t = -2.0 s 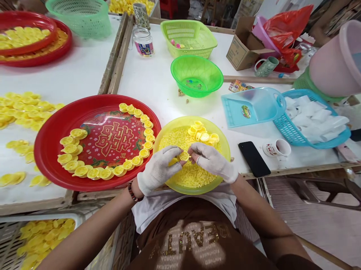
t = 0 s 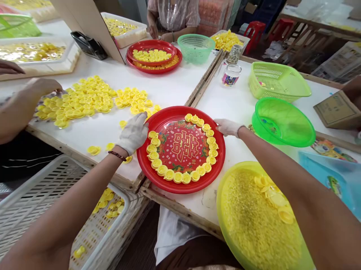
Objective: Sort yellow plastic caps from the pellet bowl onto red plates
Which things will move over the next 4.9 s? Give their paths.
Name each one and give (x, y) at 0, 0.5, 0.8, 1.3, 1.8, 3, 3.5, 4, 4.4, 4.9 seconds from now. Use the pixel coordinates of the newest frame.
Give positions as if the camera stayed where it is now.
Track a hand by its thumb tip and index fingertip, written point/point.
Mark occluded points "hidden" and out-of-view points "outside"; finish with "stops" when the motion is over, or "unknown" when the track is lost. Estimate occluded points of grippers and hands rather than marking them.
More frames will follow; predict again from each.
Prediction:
large red plate with gold lettering: (182, 149) (182, 153) (180, 152) (181, 152) (181, 151) (193, 165) stops
right hand: (215, 130)/(211, 127) (197, 116)/(193, 114) (201, 150)/(195, 149) (210, 150)/(206, 149) (208, 155)/(205, 152) (294, 217)/(291, 211) (287, 223)/(279, 210) (297, 214)/(295, 209) (275, 217)/(272, 214) (297, 200)/(288, 196)

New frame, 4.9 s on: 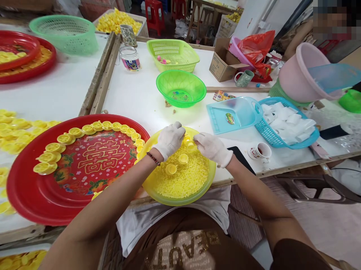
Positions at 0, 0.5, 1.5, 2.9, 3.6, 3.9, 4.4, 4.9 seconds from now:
yellow plastic cap: (171, 170) (173, 169) (181, 171) (177, 172) (172, 174) (100, 186) (82, 204) (83, 203)
left hand: (183, 134)/(181, 136) (173, 162)/(170, 156) (181, 176)/(180, 171) (179, 176)/(176, 170) (175, 179)/(173, 170) (104, 191)/(103, 179) (98, 195)/(97, 184) (181, 167)/(178, 163)
right hand: (197, 143)/(194, 144) (190, 175)/(192, 172) (195, 140)/(191, 153) (191, 157)/(194, 166) (190, 172)/(190, 176) (181, 186)/(183, 182) (177, 185)/(183, 185) (180, 136)/(176, 144)

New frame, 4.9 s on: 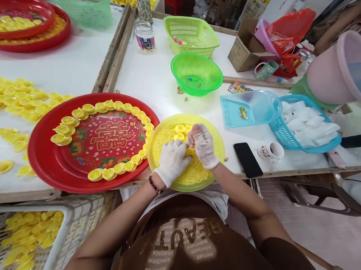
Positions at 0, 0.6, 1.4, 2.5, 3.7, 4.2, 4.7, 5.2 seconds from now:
yellow plastic cap: (189, 151) (189, 151) (123, 153) (80, 174) stops
yellow plastic cap: (179, 137) (179, 137) (179, 137) (178, 138) (181, 150) (171, 156) (63, 167) (66, 170)
left hand: (189, 155)/(186, 151) (188, 155)/(188, 149) (125, 158)/(126, 149) (175, 145)/(170, 142) (180, 154)/(180, 149) (174, 159)/(174, 152) (65, 172)/(65, 161) (160, 141)/(160, 137)
right hand: (193, 123)/(188, 131) (203, 139)/(204, 146) (182, 162)/(183, 159) (192, 108)/(193, 121) (190, 150)/(189, 148) (186, 151)/(183, 154) (178, 165)/(179, 164) (176, 146)/(186, 155)

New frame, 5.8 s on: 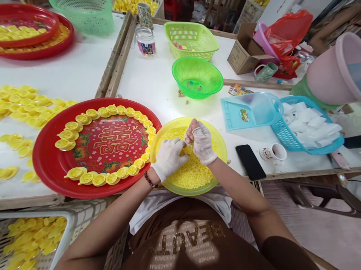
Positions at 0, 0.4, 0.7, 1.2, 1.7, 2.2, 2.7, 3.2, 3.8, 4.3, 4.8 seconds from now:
yellow plastic cap: (187, 150) (185, 152) (181, 156) (131, 162) (69, 170) stops
yellow plastic cap: (183, 134) (183, 134) (183, 134) (183, 134) (183, 134) (187, 133) (190, 133) (185, 153) (156, 151) hidden hidden
right hand: (194, 119)/(194, 132) (197, 138)/(203, 148) (190, 153)/(197, 158) (189, 162)/(189, 163) (176, 172)/(184, 176) (195, 102)/(195, 114) (200, 139)/(204, 146) (192, 152)/(189, 151) (193, 165)/(191, 160) (185, 167)/(192, 172) (210, 112)/(209, 121)

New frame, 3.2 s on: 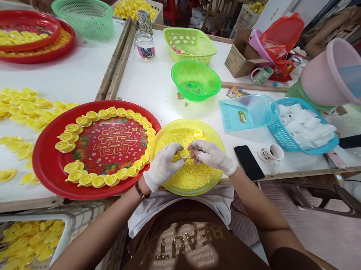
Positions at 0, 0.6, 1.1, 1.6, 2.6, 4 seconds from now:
yellow plastic cap: (184, 153) (156, 151) hidden hidden (66, 158) (66, 158)
yellow plastic cap: (201, 144) (201, 144) (201, 144) (201, 144) (192, 147) (134, 164)
left hand: (184, 158)/(183, 151) (159, 155)/(156, 148) unknown
right hand: (191, 153)/(188, 152) (192, 165)/(190, 161) (185, 167)/(191, 172) (208, 114)/(208, 122) (202, 139)/(203, 146) (187, 162)/(189, 160)

